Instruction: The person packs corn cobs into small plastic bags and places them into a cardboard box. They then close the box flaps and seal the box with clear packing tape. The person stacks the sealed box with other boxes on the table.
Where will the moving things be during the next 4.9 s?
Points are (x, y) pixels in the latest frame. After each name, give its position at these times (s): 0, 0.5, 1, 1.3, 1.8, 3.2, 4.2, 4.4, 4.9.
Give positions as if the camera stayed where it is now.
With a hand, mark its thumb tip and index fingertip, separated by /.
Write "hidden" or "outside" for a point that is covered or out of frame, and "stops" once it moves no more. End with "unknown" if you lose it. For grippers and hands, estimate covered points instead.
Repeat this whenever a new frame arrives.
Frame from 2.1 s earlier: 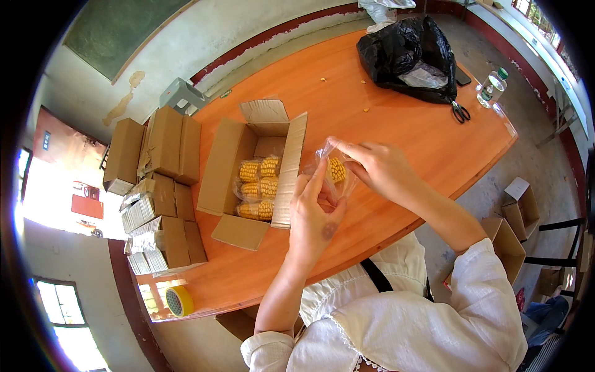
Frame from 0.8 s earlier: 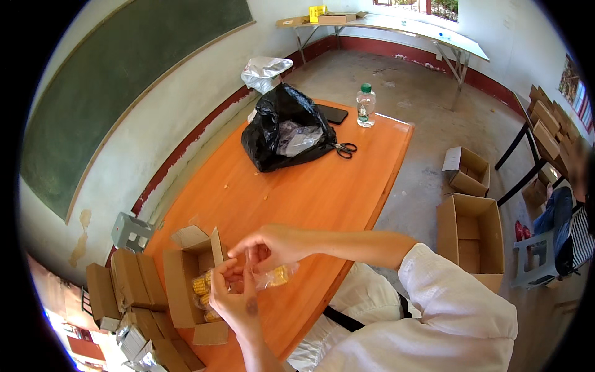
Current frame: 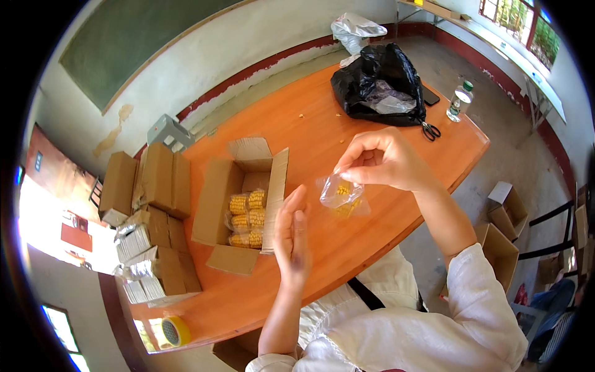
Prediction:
corn cob in a clear plastic bag: (343, 197) (330, 222) (330, 208) (332, 205) (333, 204) (317, 216) (324, 216) (328, 213) (306, 224)
left hand: (299, 212)/(303, 191) (298, 202)/(344, 195) (305, 204)/(331, 198) (310, 200)/(333, 192) (313, 197)/(331, 189) (294, 207)/(314, 201) (286, 205)/(321, 197) (285, 209)/(319, 203) (314, 215)/(317, 219)
right hand: (347, 175)/(342, 170) (336, 197)/(331, 192) (364, 132)/(356, 110) (345, 229)/(325, 180) (329, 184)/(318, 189) (324, 203)/(330, 186) (322, 181)/(316, 192) (312, 205)/(307, 211) (301, 228)/(307, 240)

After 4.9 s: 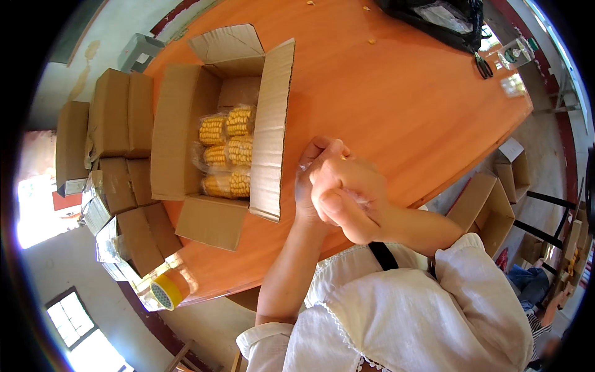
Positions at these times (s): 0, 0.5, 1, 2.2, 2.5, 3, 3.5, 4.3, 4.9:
corn cob in a clear plastic bag: (321, 170) (333, 172) (326, 172) (342, 139) (342, 142) (337, 142) (325, 150) (325, 166) (333, 165)
left hand: (328, 147)/(332, 154) (334, 150)/(328, 149) (336, 155)/(332, 150) (354, 138)/(338, 128) (348, 135)/(340, 124) (352, 138)/(343, 127) (346, 154)/(324, 137) (355, 153)/(335, 151) (365, 164)/(342, 146)
right hand: (321, 198)/(327, 210) (539, 114)/(500, 158) (353, 194)/(329, 185) (440, 110)/(446, 70) (354, 185)/(338, 138) (348, 157)/(351, 154) (348, 164)/(355, 153) (361, 156)/(363, 140) (370, 155)/(370, 133)

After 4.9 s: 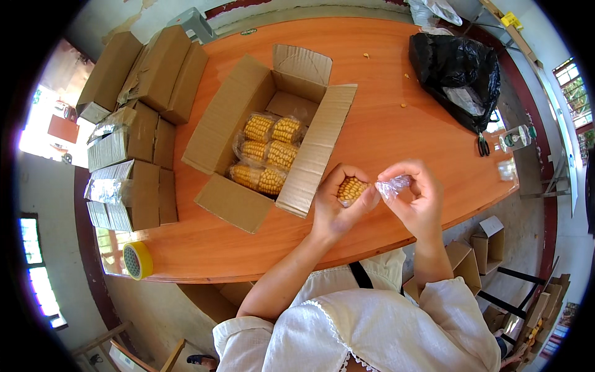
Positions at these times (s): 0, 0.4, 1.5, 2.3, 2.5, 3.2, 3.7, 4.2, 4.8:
corn cob in a clear plastic bag: (352, 190) (376, 189) (397, 161) (280, 101) (282, 101) (280, 100) hidden hidden hidden
left hand: (375, 196)/(362, 178) (377, 208)/(365, 172) (389, 203)/(371, 159) (391, 215)/(390, 184) (373, 270)/(390, 234) unknown
right hand: (383, 190)/(390, 173) (392, 191)/(398, 172) (399, 173)/(429, 109) (279, 110)/(279, 78) (281, 107)/(280, 75) (280, 109)/(278, 77) (258, 78)/(259, 94) (259, 115)/(262, 80) (256, 115)/(257, 86)

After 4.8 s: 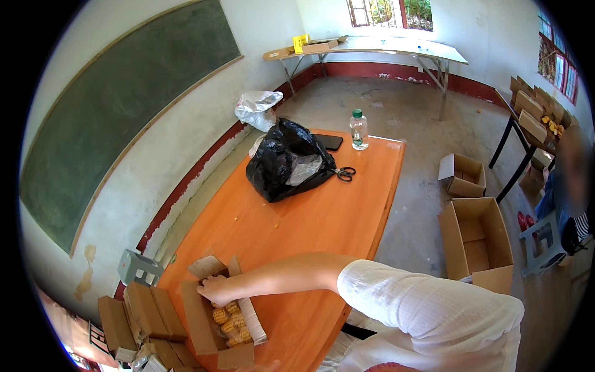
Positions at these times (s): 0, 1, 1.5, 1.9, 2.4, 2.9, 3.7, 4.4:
left hand: outside/(276, 366) (291, 369)/(289, 350) (290, 359)/(290, 342) (305, 367)/(298, 359) (270, 362)/(238, 363) (271, 339)/(237, 339) (240, 344)/(204, 355) (259, 327)/(225, 323)
right hand: (217, 306)/(203, 291) (218, 266)/(199, 252) (302, 34)/(317, 19) (263, 248)/(249, 248) (246, 250)/(223, 250) (251, 281)/(231, 270) (238, 283)/(239, 262) (236, 285)/(238, 261)

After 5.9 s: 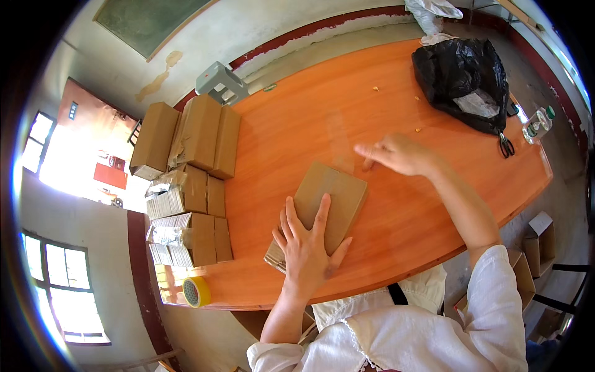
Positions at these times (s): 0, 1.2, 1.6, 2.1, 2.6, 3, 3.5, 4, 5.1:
cardboard box of bagged corn: (319, 216) (318, 220) (324, 221) (321, 212) (344, 199) (342, 199) (325, 230) (313, 230) (334, 217)
strip of clear packing tape: (339, 144) (309, 202) (297, 208) hidden hidden hidden (303, 210) (315, 205) (333, 196)
left hand: (346, 240)/(327, 198) (346, 240)/(318, 209) (335, 242)/(312, 208) unknown
right hand: (360, 149)/(368, 164) (322, 206)/(313, 191) (312, 216)/(306, 204) (293, 216)/(290, 210) (290, 216)/(289, 216) (296, 214)/(295, 216) (301, 218)/(295, 217) (321, 220)/(311, 207) (328, 213)/(324, 205)

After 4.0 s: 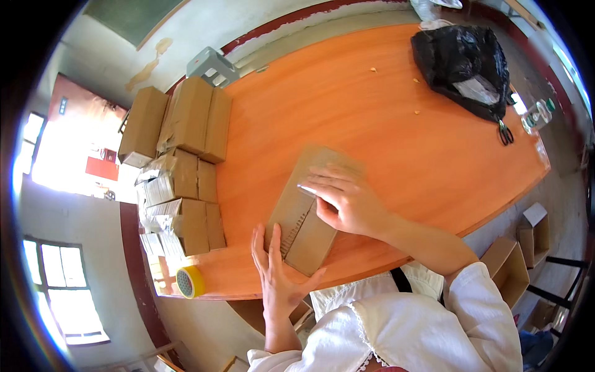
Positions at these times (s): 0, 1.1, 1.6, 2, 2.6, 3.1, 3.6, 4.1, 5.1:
cardboard box of bagged corn: (311, 210) (334, 189) (336, 189) (333, 190) (331, 192) (332, 190) (334, 195) (333, 187) (332, 192)
strip of clear packing tape: (312, 184) (332, 174) (321, 181) (318, 187) (313, 190) (315, 189) (306, 201) (319, 189) (324, 193)
left hand: (321, 268)/(278, 227) (344, 240)/(299, 209) (353, 240)/(299, 211) (352, 239)/(297, 213) (353, 238)/(297, 213) (354, 239)/(296, 215) (353, 240)/(330, 214) (354, 240)/(330, 216) (353, 233)/(286, 217)
right hand: (318, 201)/(308, 186) (326, 193)/(321, 184) (327, 211)/(320, 203) (321, 219)/(313, 213) (321, 216)/(311, 207) (322, 221)/(311, 214) (334, 178)/(321, 170) (324, 222)/(315, 215) (325, 234)/(317, 223)

